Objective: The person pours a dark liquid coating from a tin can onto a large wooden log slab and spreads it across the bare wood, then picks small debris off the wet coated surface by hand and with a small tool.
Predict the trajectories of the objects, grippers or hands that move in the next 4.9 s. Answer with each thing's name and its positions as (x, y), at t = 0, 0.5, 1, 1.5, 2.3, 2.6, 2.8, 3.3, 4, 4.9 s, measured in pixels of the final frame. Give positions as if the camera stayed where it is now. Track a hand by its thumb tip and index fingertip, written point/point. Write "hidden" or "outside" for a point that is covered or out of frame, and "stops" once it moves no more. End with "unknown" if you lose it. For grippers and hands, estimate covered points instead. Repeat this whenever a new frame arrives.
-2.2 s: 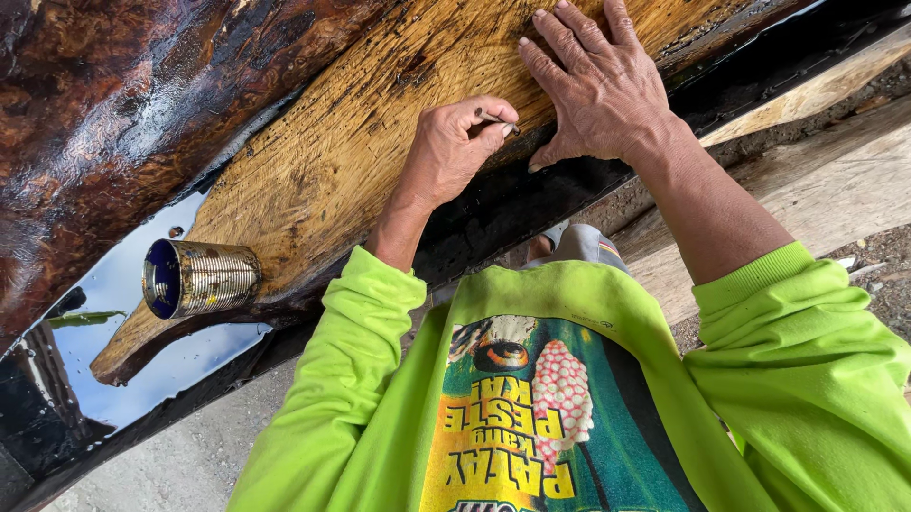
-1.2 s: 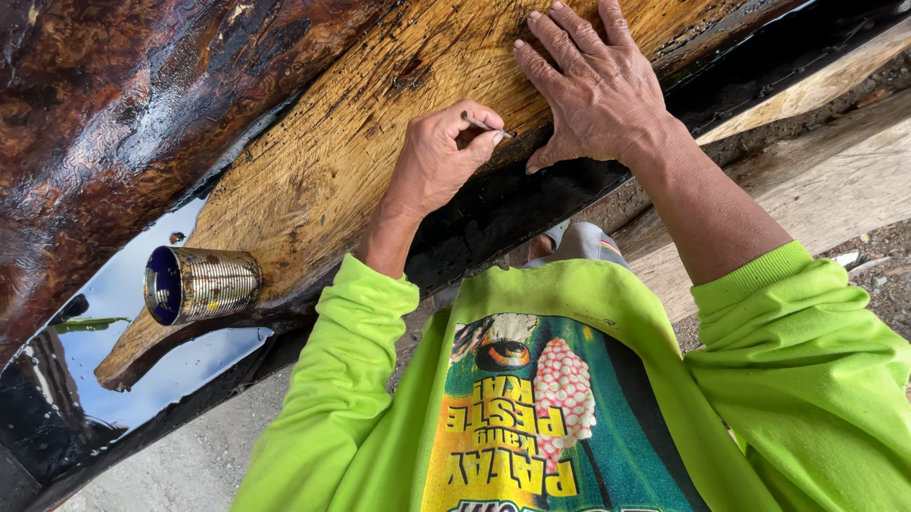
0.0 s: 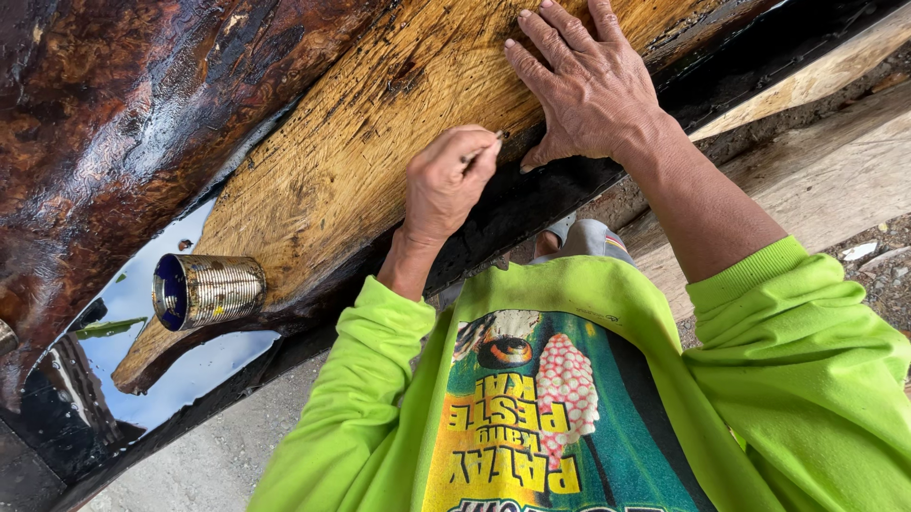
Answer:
small thin metal pick: (487, 145) (477, 134) (502, 119) (517, 106) (475, 107) (466, 113) (478, 129) (479, 124) hidden (482, 120)
left hand: (497, 144)/(491, 137) (491, 137)/(487, 132) (499, 135)/(483, 139) (495, 121)/(487, 124) (489, 123)/(483, 118) (491, 120)/(492, 115) (493, 134)/(495, 122) (492, 128)/(489, 122) (494, 153)/(498, 140) (499, 124)/(493, 122)

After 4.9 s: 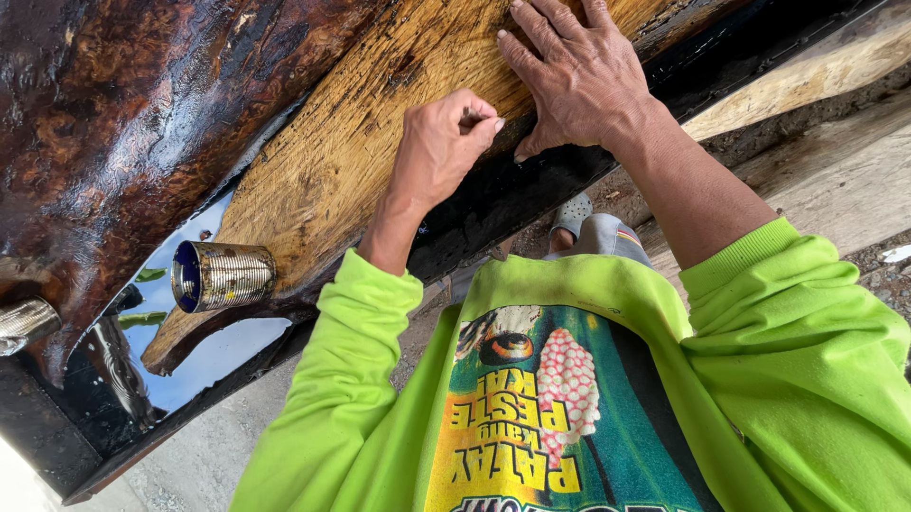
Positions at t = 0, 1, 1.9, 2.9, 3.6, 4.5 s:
small thin metal pick: (481, 117) (470, 142) (477, 131) (467, 135) (474, 133) hidden
left hand: (497, 121)/(492, 118) (484, 141)/(478, 132) (492, 136)/(488, 128) (487, 127)/(477, 127) (499, 129)/(489, 123) (491, 130)/(484, 132)

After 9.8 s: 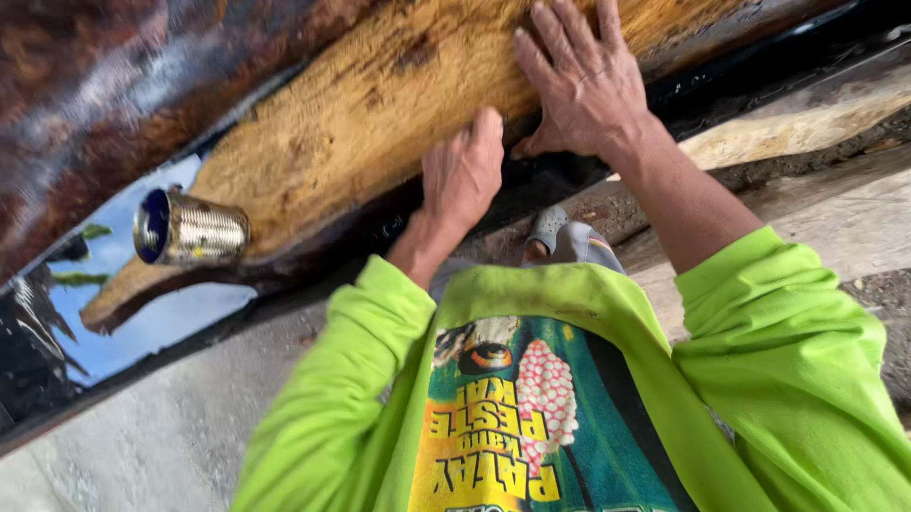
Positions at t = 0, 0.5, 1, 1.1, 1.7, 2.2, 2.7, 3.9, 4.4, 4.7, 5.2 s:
ribbed tin can with blue interior: (191, 229) (191, 229) (191, 229) (191, 229) (191, 229) (191, 229) (197, 218) (453, 92) (422, 68) (419, 52) (423, 55)
small thin metal pick: hidden hidden (464, 129) (458, 130) (439, 146) hidden hidden hidden hidden hidden hidden
left hand: (498, 119)/(493, 124) (504, 122)/(496, 125) (454, 136)/(454, 128) (452, 137)/(452, 128) (436, 152)/(431, 142) (400, 163)/(380, 143) (221, 231)/(188, 219) (444, 122)/(425, 115) (448, 115)/(436, 108) (460, 109)/(441, 106) (467, 117)/(444, 114)
right hand: (509, 163)/(505, 12) (505, 169)/(506, 18) (501, 166)/(502, 20) (504, 168)/(504, 22) (485, 163)/(480, 71) (531, 69)/(523, 81) (893, 119)/(832, 152) (668, 362)/(654, 365) (679, 363)/(660, 368) stops

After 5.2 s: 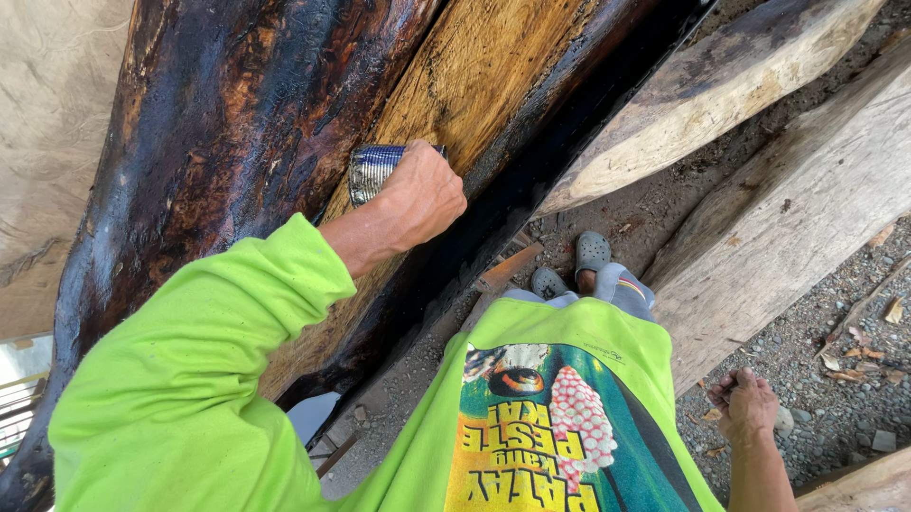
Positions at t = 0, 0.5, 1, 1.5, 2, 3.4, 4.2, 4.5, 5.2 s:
ribbed tin can with blue interior: (390, 174) (386, 183) (331, 299) (379, 255) (440, 50) outside stops
left hand: (438, 199)/(421, 205) (396, 217)/(382, 215) (349, 321)/(340, 319) (394, 284)/(383, 280) (456, 78)/(445, 84) outside outside outside outside
right hand: (747, 336)/(732, 349) (709, 332)/(703, 341) (698, 228)/(697, 249) (709, 199)/(708, 215) (790, 40)/(770, 56) outside outside outside outside

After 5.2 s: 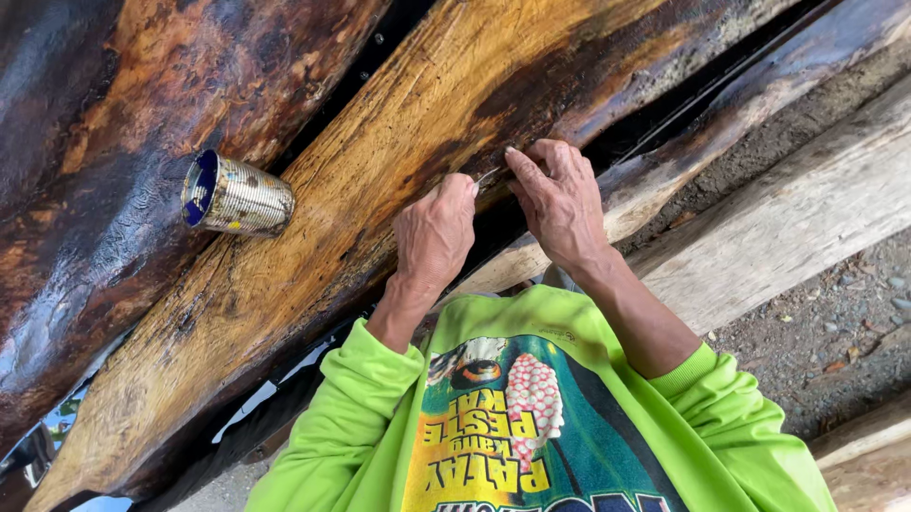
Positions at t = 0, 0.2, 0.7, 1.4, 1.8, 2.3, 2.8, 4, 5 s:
small thin metal pick: (485, 176) (481, 177) (485, 188) (496, 171) (510, 170) (507, 162) (508, 165) (503, 155) (510, 167)
left hand: (473, 188)/(463, 189) (469, 190)/(459, 190) (475, 189)/(467, 188) (484, 174)/(475, 178) (492, 177)/(490, 183) (480, 152)/(476, 160) (490, 167)/(484, 175) (481, 136)/(480, 144) (497, 160)/(485, 168)
right hand: (515, 186)/(507, 150) (511, 185)/(507, 158) (510, 183)/(501, 158) (511, 169)/(508, 157) (531, 149)/(528, 144) (528, 163)/(529, 155) (524, 161)/(529, 151) (523, 167)/(521, 155) (519, 170)/(518, 155)

